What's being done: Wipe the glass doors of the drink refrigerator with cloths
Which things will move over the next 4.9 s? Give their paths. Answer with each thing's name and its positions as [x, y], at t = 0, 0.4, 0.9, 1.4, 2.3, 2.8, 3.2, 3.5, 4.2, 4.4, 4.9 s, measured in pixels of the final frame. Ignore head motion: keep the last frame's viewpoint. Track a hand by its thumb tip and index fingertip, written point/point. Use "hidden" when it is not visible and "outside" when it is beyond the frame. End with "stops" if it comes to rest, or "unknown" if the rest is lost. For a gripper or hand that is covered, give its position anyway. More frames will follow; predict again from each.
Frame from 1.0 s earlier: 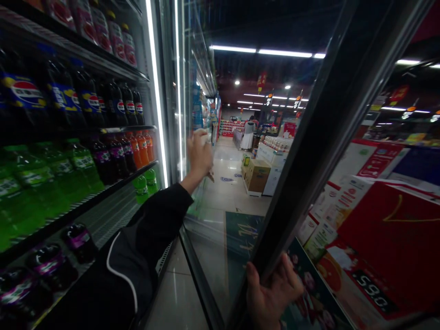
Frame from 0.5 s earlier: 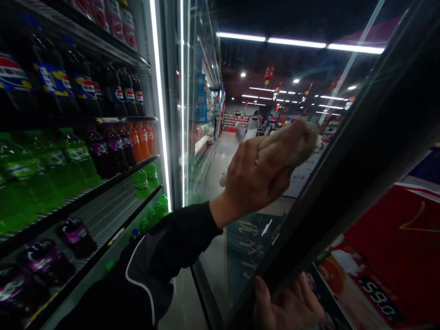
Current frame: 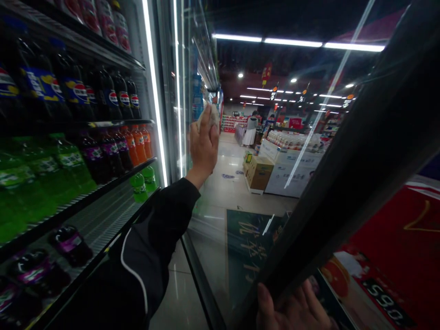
glass refrigerator door: [258, 155] [252, 153] [246, 154] [259, 157] hidden hidden [262, 159] [255, 159] [256, 161] [258, 162] [255, 161]
beige cloth: [211, 119] [198, 149] [319, 128] [208, 130] [275, 209] [218, 152] [194, 155] [214, 169] [230, 184] [213, 170] [191, 164]
left hand: [214, 125]/[205, 109] [194, 131]/[192, 125] [332, 170]/[351, 108] [213, 133]/[209, 115] [285, 239]/[301, 196] [223, 164]/[224, 144] [196, 156]/[196, 146] [220, 173]/[218, 155] [234, 190]/[235, 169] [215, 173]/[215, 156] [197, 162]/[196, 151]

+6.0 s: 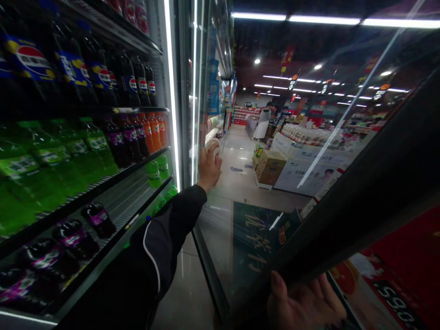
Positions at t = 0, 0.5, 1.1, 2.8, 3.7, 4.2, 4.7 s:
glass refrigerator door: [282, 156] [278, 151] [283, 156] hidden [278, 146] [284, 149] [270, 147]
beige cloth: [213, 150] [242, 148] [238, 151] [221, 139] [293, 152] [217, 125] [221, 136]
left hand: [215, 155]/[217, 144] [246, 157]/[248, 142] [246, 159]/[246, 145] [227, 140]/[223, 132] [292, 173]/[313, 153] [222, 129]/[221, 119] [226, 138]/[225, 129]
right hand: [267, 267]/[306, 263] [267, 266]/[316, 270] [268, 268]/[317, 275] unknown

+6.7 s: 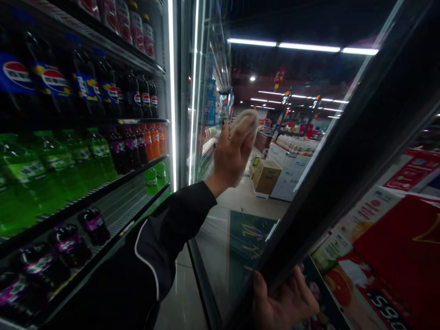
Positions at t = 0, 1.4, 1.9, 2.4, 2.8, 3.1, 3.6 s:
glass refrigerator door: [261, 156] [252, 161] [248, 162] [242, 163] [230, 161] [192, 164] [50, 145]
beige cloth: [244, 131] [205, 197] [208, 168] [197, 214] [189, 246] [165, 291] outside
left hand: [252, 137]/[252, 118] [207, 174]/[209, 168] [206, 156]/[205, 147] unknown
right hand: [256, 271]/[296, 271] [237, 278]/[276, 275] unknown

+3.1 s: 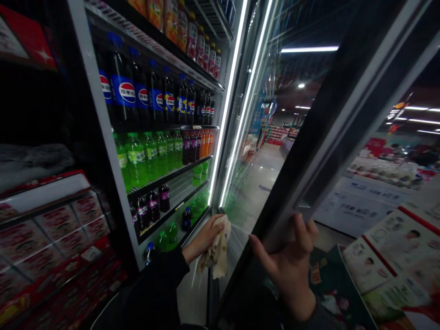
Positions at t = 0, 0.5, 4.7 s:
glass refrigerator door: [268, 156] [245, 137] [228, 134]
beige cloth: [217, 247] [197, 273] [42, 147]
gray fluffy cloth: [33, 161] [33, 161] [198, 156]
left hand: [223, 224]/[225, 217] [203, 245]/[203, 233] [177, 134]/[174, 127]
right hand: [250, 235]/[296, 222] [218, 217]/[237, 192] [223, 193]/[227, 203]

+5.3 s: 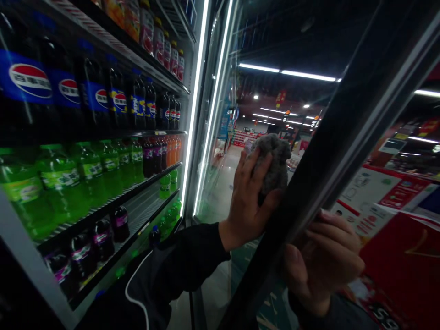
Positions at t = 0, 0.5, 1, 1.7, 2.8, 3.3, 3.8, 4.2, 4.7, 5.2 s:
glass refrigerator door: [268, 160] [282, 168] [282, 179] [277, 172] [277, 173] [276, 170] [273, 171] [274, 170] [276, 170] [271, 174]
gray fluffy cloth: [271, 163] [255, 150] [250, 153] [273, 155] [295, 165] [230, 152] [248, 155] [283, 161] [219, 162] [245, 167]
left hand: [277, 195]/[272, 155] [251, 162]/[257, 144] [253, 160]/[264, 145] [278, 171]/[278, 152] [301, 199]/[311, 167] [233, 155]/[231, 143] unknown
right hand: [281, 235]/[296, 245] [284, 237]/[305, 247] [284, 239]/[321, 241] [282, 236]/[309, 260] [281, 244]/[308, 258] [280, 238]/[313, 256] [282, 241]/[305, 257] [275, 241]/[304, 263] [281, 238]/[308, 255] [284, 242]/[307, 259]

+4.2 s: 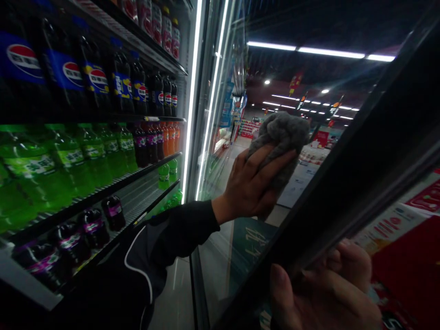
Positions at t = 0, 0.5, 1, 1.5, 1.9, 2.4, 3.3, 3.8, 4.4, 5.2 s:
glass refrigerator door: [272, 160] [276, 160] [268, 165] [270, 168] [259, 166] [251, 161] [248, 170] [253, 164] stops
gray fluffy cloth: [282, 147] [214, 151] [239, 157] [262, 150] [247, 161] [264, 151] [229, 172] [254, 150] [208, 186] [266, 167]
left hand: [277, 191]/[297, 153] [218, 149]/[218, 140] [239, 156]/[241, 139] [260, 176]/[271, 148] [250, 168]/[254, 146] [270, 184]/[282, 141] [238, 166]/[236, 154] [257, 170]/[261, 146] [212, 176]/[210, 174] [273, 203]/[282, 173]
right hand: [265, 251]/[299, 285] [274, 246]/[307, 273] [277, 251]/[305, 279] [283, 250]/[315, 278] [296, 238]/[433, 219] [254, 228]/[391, 198] [265, 231]/[401, 207] [273, 235]/[389, 210] [269, 235]/[394, 209] [267, 235]/[392, 208]

